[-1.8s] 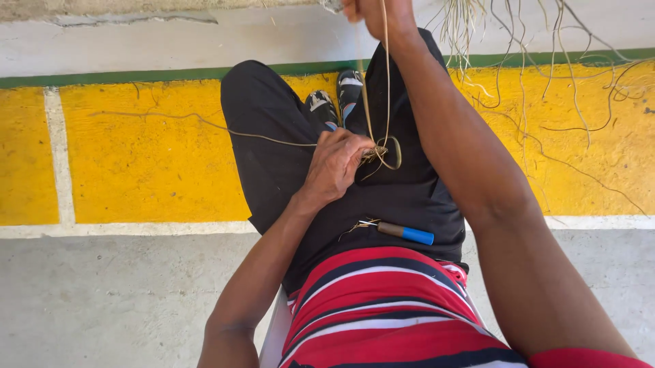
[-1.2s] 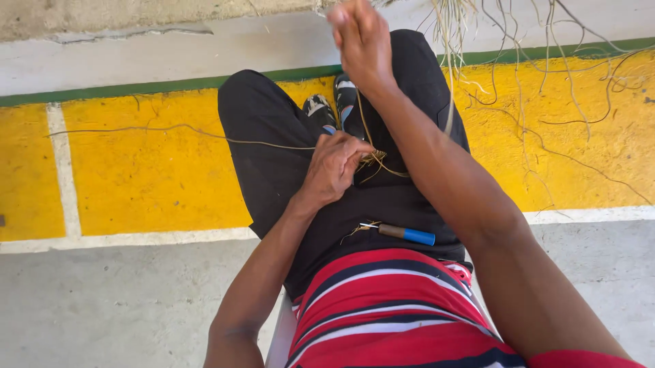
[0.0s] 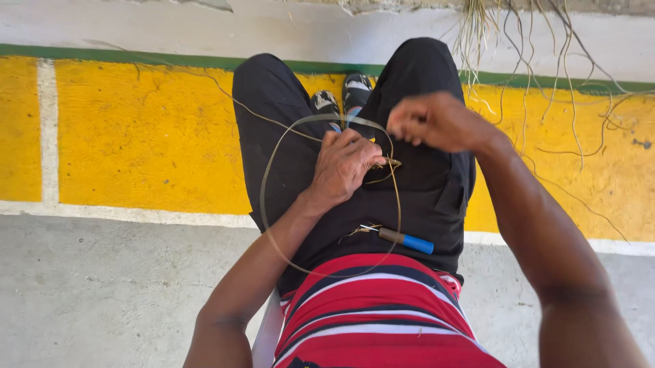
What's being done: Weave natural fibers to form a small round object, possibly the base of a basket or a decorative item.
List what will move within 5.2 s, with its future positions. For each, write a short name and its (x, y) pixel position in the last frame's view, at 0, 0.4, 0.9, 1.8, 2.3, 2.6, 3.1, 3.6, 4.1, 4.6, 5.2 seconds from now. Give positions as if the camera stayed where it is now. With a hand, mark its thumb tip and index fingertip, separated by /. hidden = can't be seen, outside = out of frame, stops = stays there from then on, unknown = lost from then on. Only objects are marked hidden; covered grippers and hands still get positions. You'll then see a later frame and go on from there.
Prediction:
long pale weaving strand: (281, 250) (256, 244) (281, 243) (278, 253) (388, 166) (400, 133) (426, 54) (429, 61) (426, 62) (423, 60) (410, 107)
left hand: (380, 159)/(377, 151) (376, 158)/(378, 155) (381, 157)/(378, 152) (383, 160)/(383, 150) (376, 160)/(383, 155) (379, 151)/(381, 147) (377, 147)/(384, 137) (377, 145)/(383, 135) (378, 145)/(384, 134) (377, 145)/(384, 134) (380, 152)/(383, 146)
right hand: (397, 113)/(392, 113) (393, 148)/(390, 142) (391, 140)/(390, 140) (394, 150)/(391, 145) (377, 19)/(380, 31) unknown

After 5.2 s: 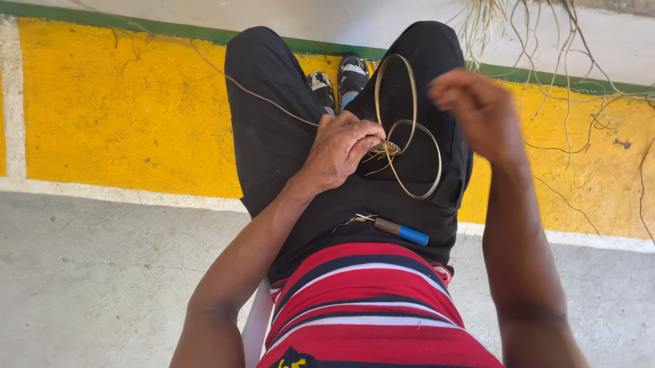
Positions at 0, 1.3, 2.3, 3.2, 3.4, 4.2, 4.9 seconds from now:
small round woven fiber piece: (384, 148) (383, 150) (382, 157) (389, 157) (375, 148) (372, 157) (373, 159)
long pale weaving strand: (413, 97) (409, 110) (385, 223) (400, 217) (428, 177) (415, 238) (433, 231)
left hand: (379, 143)/(382, 137) (373, 150)/(390, 142) (374, 155)/(384, 141) (374, 164)/(389, 149) (359, 150)/(371, 130) (361, 164)/(359, 154) (370, 160)/(375, 151)
right hand: (463, 84)/(457, 76) (382, 54)/(373, 41) (431, 100)/(427, 91) (354, 14)/(350, 26) (382, 21)/(378, 30) (389, 167)/(384, 158) (385, 166)/(386, 157)

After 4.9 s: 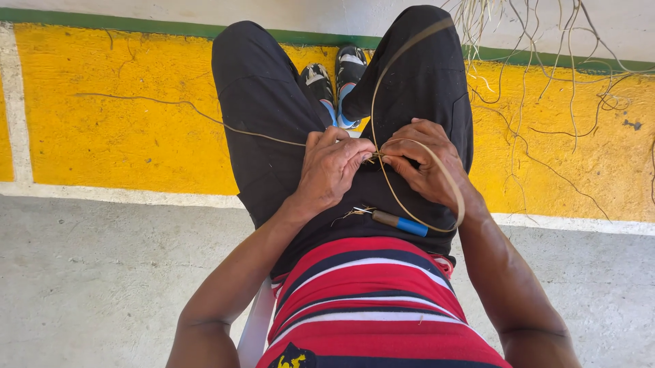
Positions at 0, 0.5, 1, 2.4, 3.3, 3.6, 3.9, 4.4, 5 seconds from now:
small round woven fiber piece: (372, 155) (374, 153) (377, 152) (367, 129) (367, 133) stops
long pale weaving strand: (435, 228) (412, 224) (436, 214) hidden (395, 36) (356, 62) (430, 135) (420, 42) (395, 48)
left hand: (369, 156)/(374, 147) (376, 157)/(374, 151) (370, 150)/(372, 142) (362, 120)/(364, 116) (361, 114)/(358, 120) (363, 120)/(367, 124) (358, 108)/(364, 120) (361, 128)/(369, 121) (361, 129)/(373, 115)
right hand: (384, 162)/(386, 152) (390, 143)/(389, 141) (368, 120)/(361, 119) unknown

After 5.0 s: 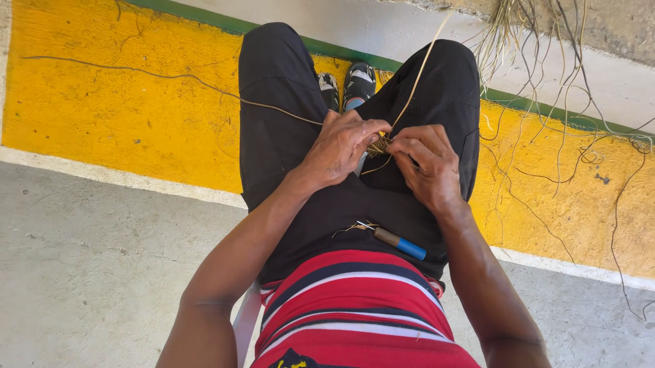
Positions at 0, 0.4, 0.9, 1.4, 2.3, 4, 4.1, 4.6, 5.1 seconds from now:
small round woven fiber piece: (380, 145) (389, 159) (390, 160) (391, 159) (391, 161) (391, 160) (393, 156) (385, 154) (386, 154)
long pale weaving strand: (422, 70) (482, 336) (469, 151) (475, 76) (437, 249) hidden (410, 65) (421, 164) (435, 73)
left hand: (376, 140)/(389, 128) (378, 162)/(402, 149) (379, 159)/(392, 147) (382, 155)/(388, 150) (380, 159)/(393, 152) (383, 151)/(389, 146) (384, 148)/(390, 146) (380, 133)/(384, 137) (380, 151)/(378, 147)
right hand: (393, 153)/(395, 147) (405, 140)/(399, 137) (439, 23)/(431, 28) (400, 126)/(404, 115) (413, 145)/(408, 131) unknown

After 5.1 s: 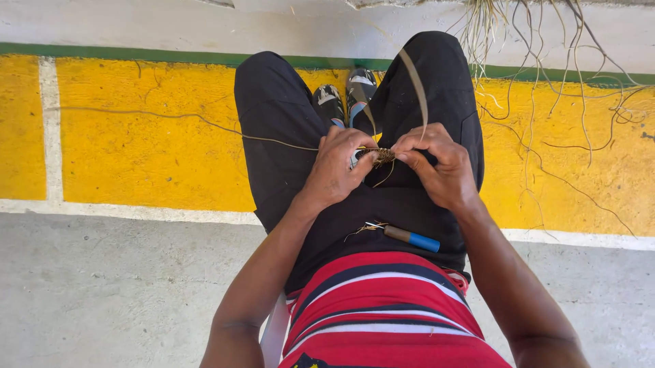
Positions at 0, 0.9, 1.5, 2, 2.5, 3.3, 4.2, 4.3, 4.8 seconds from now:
small round woven fiber piece: (382, 155) (377, 155) (376, 158) (379, 155) (388, 155) (394, 161) (387, 156) (384, 163) (385, 162)
long pale weaving strand: (412, 72) (452, 61) (441, 59) (434, 34) (368, 63) (436, 133) (467, 133) (474, 137) (472, 140)
awl with blue and brown handle: (409, 237) (409, 237) (409, 237) (409, 237) (406, 241) (412, 193) (414, 184) (407, 184) (412, 195)
left hand: (376, 153)/(374, 150) (373, 153)/(381, 133) (374, 153)/(381, 134) (375, 151)/(380, 139) (385, 153)/(379, 146) (390, 164)/(385, 155) (389, 168)/(385, 150) (392, 168)/(389, 158) (391, 169)/(389, 161)
right hand: (400, 158)/(401, 151) (390, 155)/(391, 149) (387, 156)/(390, 147) (395, 154)/(400, 148) (396, 248)/(399, 228) (403, 191)/(405, 169) (404, 184)/(402, 163) (406, 188)/(398, 169) (400, 195)/(400, 168)

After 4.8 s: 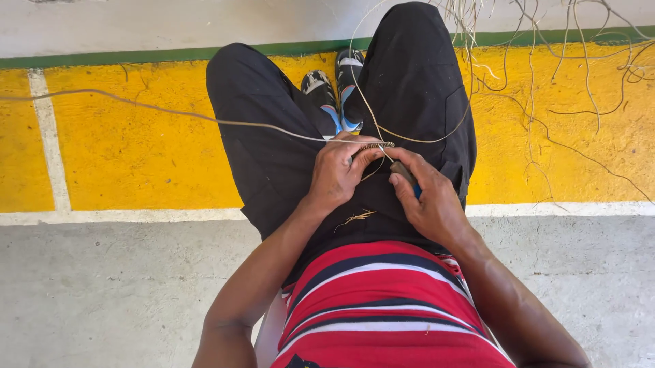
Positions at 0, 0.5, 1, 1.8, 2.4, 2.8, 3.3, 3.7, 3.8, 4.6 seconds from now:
long pale weaving strand: (466, 114) (465, 110) (470, 109) (470, 108) (473, 110) (471, 106) (474, 101) (474, 106) (473, 104) (470, 101)
awl with blue and brown handle: (407, 178) (398, 172) (409, 178) (400, 172) (398, 169) (409, 177) (404, 165) (406, 181) stops

